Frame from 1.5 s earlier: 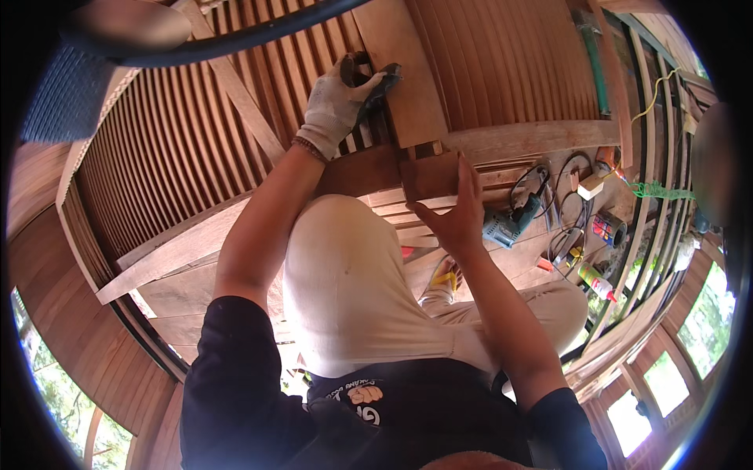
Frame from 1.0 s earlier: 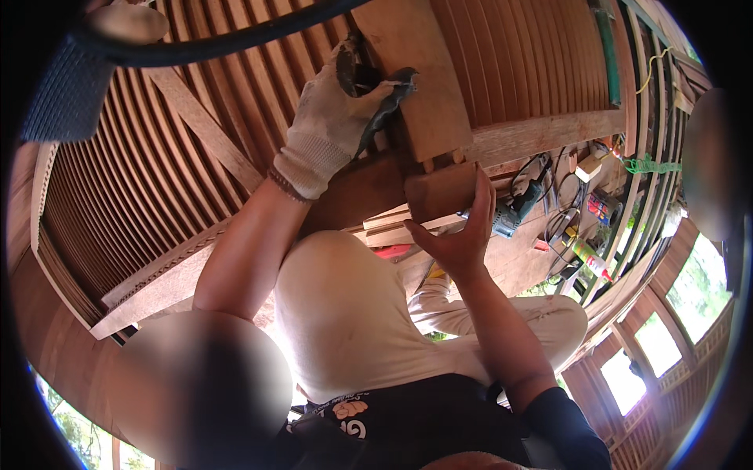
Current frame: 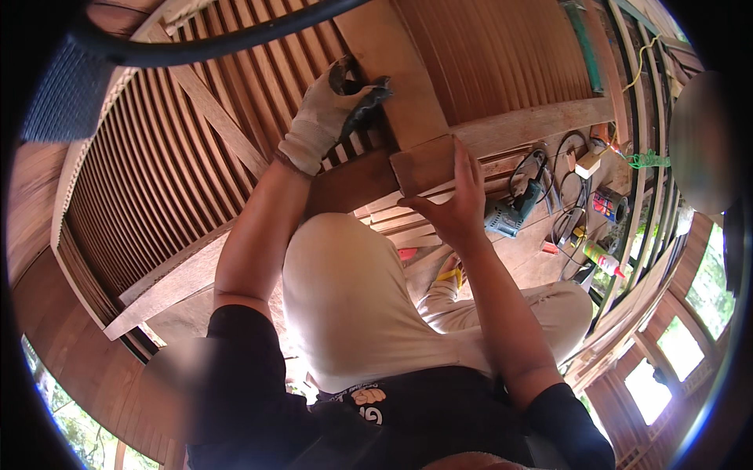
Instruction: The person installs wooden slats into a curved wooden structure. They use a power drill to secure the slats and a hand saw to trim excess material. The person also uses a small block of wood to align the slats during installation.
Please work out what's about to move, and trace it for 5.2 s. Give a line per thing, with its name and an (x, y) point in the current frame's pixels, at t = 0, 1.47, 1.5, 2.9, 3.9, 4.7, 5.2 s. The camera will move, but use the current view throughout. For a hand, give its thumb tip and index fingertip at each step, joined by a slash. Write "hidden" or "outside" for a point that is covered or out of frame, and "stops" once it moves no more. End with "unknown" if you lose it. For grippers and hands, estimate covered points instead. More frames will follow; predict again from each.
small wooden block: (424, 166) (414, 148) (415, 146) (390, 172) (416, 154) (413, 150) (411, 141)
wide wooden plank with dowels: (397, 65) (371, 36) stops
left hand: (372, 85)/(367, 65) (396, 189)/(362, 135) (396, 191)/(363, 136) (405, 194)/(366, 122) (398, 192)/(373, 135) (397, 196)/(379, 140) (402, 191)/(389, 138)
right hand: (403, 199)/(457, 137) (425, 170)/(443, 120) (425, 171)/(443, 121) (381, 121)/(384, 144) (475, 114)/(463, 110) (402, 145)/(429, 91) (401, 149)/(430, 98)

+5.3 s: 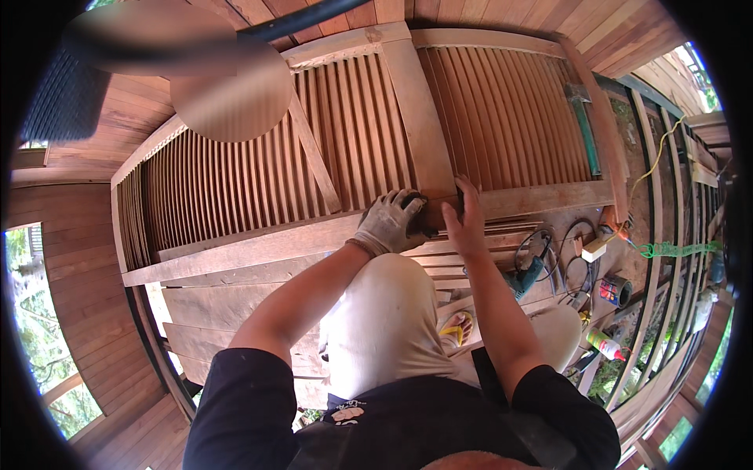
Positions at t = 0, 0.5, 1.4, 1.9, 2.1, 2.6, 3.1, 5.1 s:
small wooden block: (437, 214) (435, 212) (436, 215) (437, 215) (442, 211) (434, 220) (433, 219) (517, 223)
left hand: (423, 236)/(421, 200) (422, 242)/(420, 202) (422, 241)/(422, 200) (426, 241)/(422, 203) (426, 237)/(416, 194) (422, 244)/(417, 200) (419, 243)/(415, 199) (421, 218)/(436, 200)
right hand: (439, 204)/(460, 175) (445, 195)/(456, 176) (407, 129)/(439, 103) (413, 127)/(441, 104) (428, 133)/(452, 121) (447, 201)/(460, 185) (446, 195)/(458, 181) (496, 250)/(546, 203)

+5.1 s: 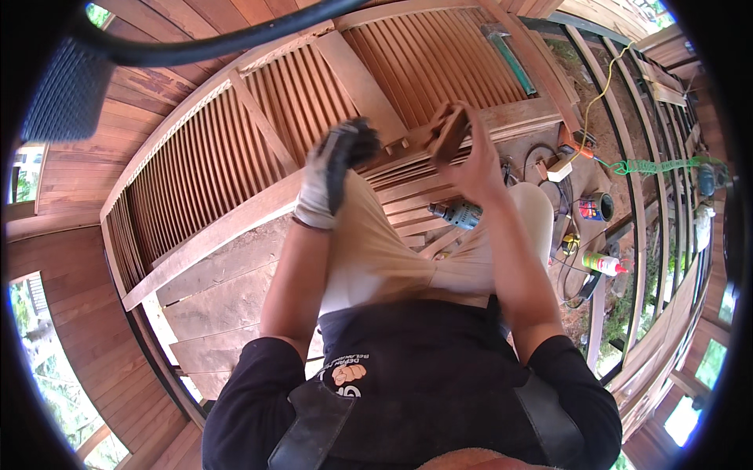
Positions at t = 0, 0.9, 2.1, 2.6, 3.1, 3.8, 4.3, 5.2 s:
small wooden block: (447, 133) (452, 129) (442, 127) (423, 133) (432, 135) (425, 138) (417, 134) (429, 140)
wide wooden plank with dowels: (360, 85) (362, 78) (284, 81) (328, 48) (378, 51) (326, 65) (322, 64) (385, 49)
left hand: (353, 142)/(366, 129) (307, 174)/(295, 168) (303, 77)/(285, 67) (339, 43)/(328, 32) (402, 66)/(388, 48) (352, 81)/(340, 55) (358, 72)/(339, 26) (429, 90)/(422, 67)
right hand: (436, 162)/(465, 107) (382, 127)/(396, 113) (427, 145)/(453, 105) (414, 153)/(434, 111) (415, 156)/(437, 115) (410, 158)/(431, 121) (407, 156)/(427, 120) (411, 157)/(433, 119)

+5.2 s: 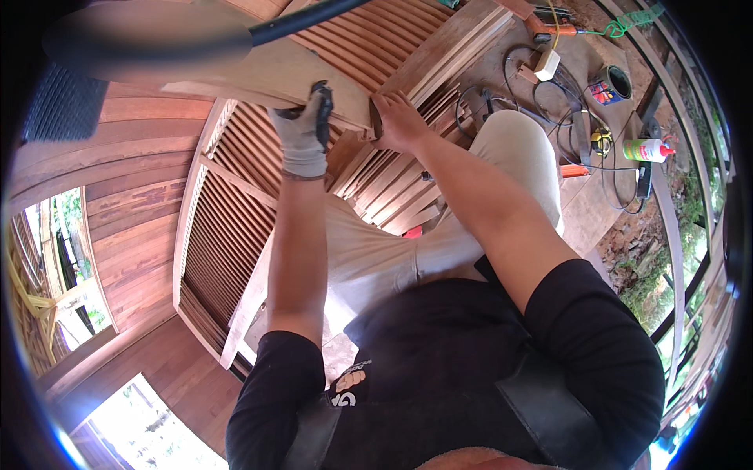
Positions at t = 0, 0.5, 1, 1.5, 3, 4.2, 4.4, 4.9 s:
small wooden block: (375, 117) (376, 114) (388, 115) (390, 111) (369, 115) (378, 98) stops
wide wooden plank with dowels: (271, 78) (294, 60) (307, 37) (326, 47) (240, 131) (303, 112) stops
teal power drill: (429, 182) (429, 182) (429, 182) (429, 182) (429, 182) (429, 182) (429, 182) (451, 173)
left hand: (314, 91)/(296, 76) (328, 75)/(308, 50) (344, 40)/(298, 34) (365, 81)/(321, 54) (241, 124)/(241, 110) (245, 150)/(246, 140) (246, 210)/(246, 200) (281, 248)/(277, 236)
right hand: (371, 141)/(371, 95) (375, 136)/(365, 96) (383, 125)/(387, 112) (384, 128)/(387, 112) (377, 132)/(385, 112) (389, 66)/(386, 56) (492, 137)/(483, 118) (512, 159)/(498, 149)

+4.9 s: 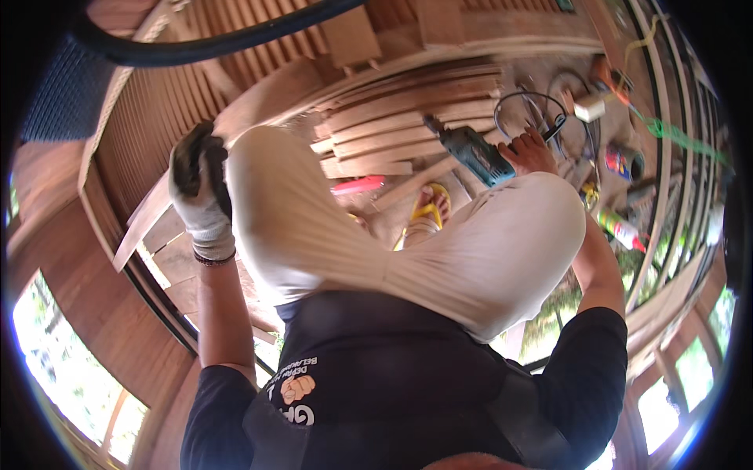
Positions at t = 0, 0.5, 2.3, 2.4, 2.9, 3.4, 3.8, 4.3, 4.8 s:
teal power drill: (476, 154) (535, 209) (535, 221) (534, 218) (527, 212) (517, 159) (511, 159) (520, 151) (557, 170)
metal drill bit: hidden (466, 201) (532, 44) (537, 46) (560, 53) (494, 39) (493, 43) (492, 42) (517, 65)
left hand: (217, 148)/(218, 128) (459, 191)/(463, 183) (529, 60)/(538, 96) (534, 65)/(537, 101) (583, 93)/(562, 106) (519, 107)/(513, 111) (516, 109)/(514, 108) (518, 94)/(514, 95) (420, 1)/outside
right hand: (512, 164)/(506, 147) (498, 243)/(512, 235) (481, 211)/(509, 197) (485, 209)/(509, 192) (514, 205)/(528, 203) (490, 179)/(505, 173) (488, 180)/(502, 173) (484, 178)/(521, 158) (523, 203)/(533, 177)

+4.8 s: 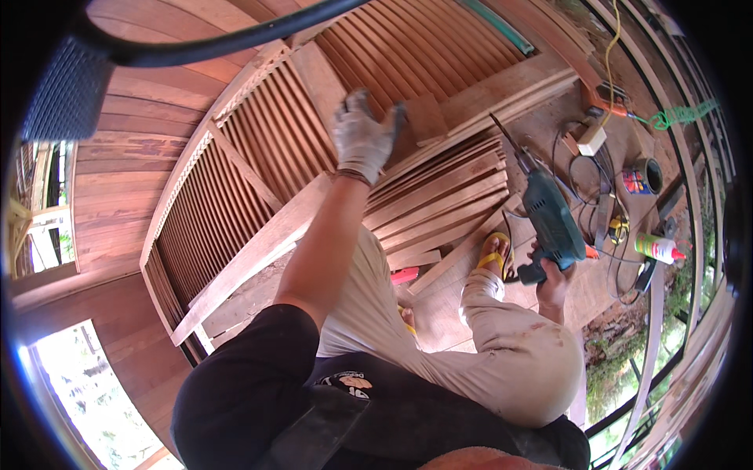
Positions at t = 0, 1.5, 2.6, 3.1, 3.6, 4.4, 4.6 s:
wide wooden plank with dowels: (324, 88) (327, 100) (322, 102) (320, 100) (321, 100) (333, 78) (343, 78)
teal power drill: (551, 219) (490, 266) stops
left hand: (401, 108)/(355, 92) (303, 97)/(319, 100) (307, 101)/(312, 102) (311, 101)/(315, 99) (310, 101)/(314, 99) (316, 80)/(317, 86) (318, 77)/(320, 83)
right hand: (544, 261)/(550, 233) (346, 122)/(341, 116) (334, 113)/(344, 97) (330, 107)/(342, 95) (329, 108)/(343, 96) (353, 79)/(373, 67) (356, 71)/(375, 61)

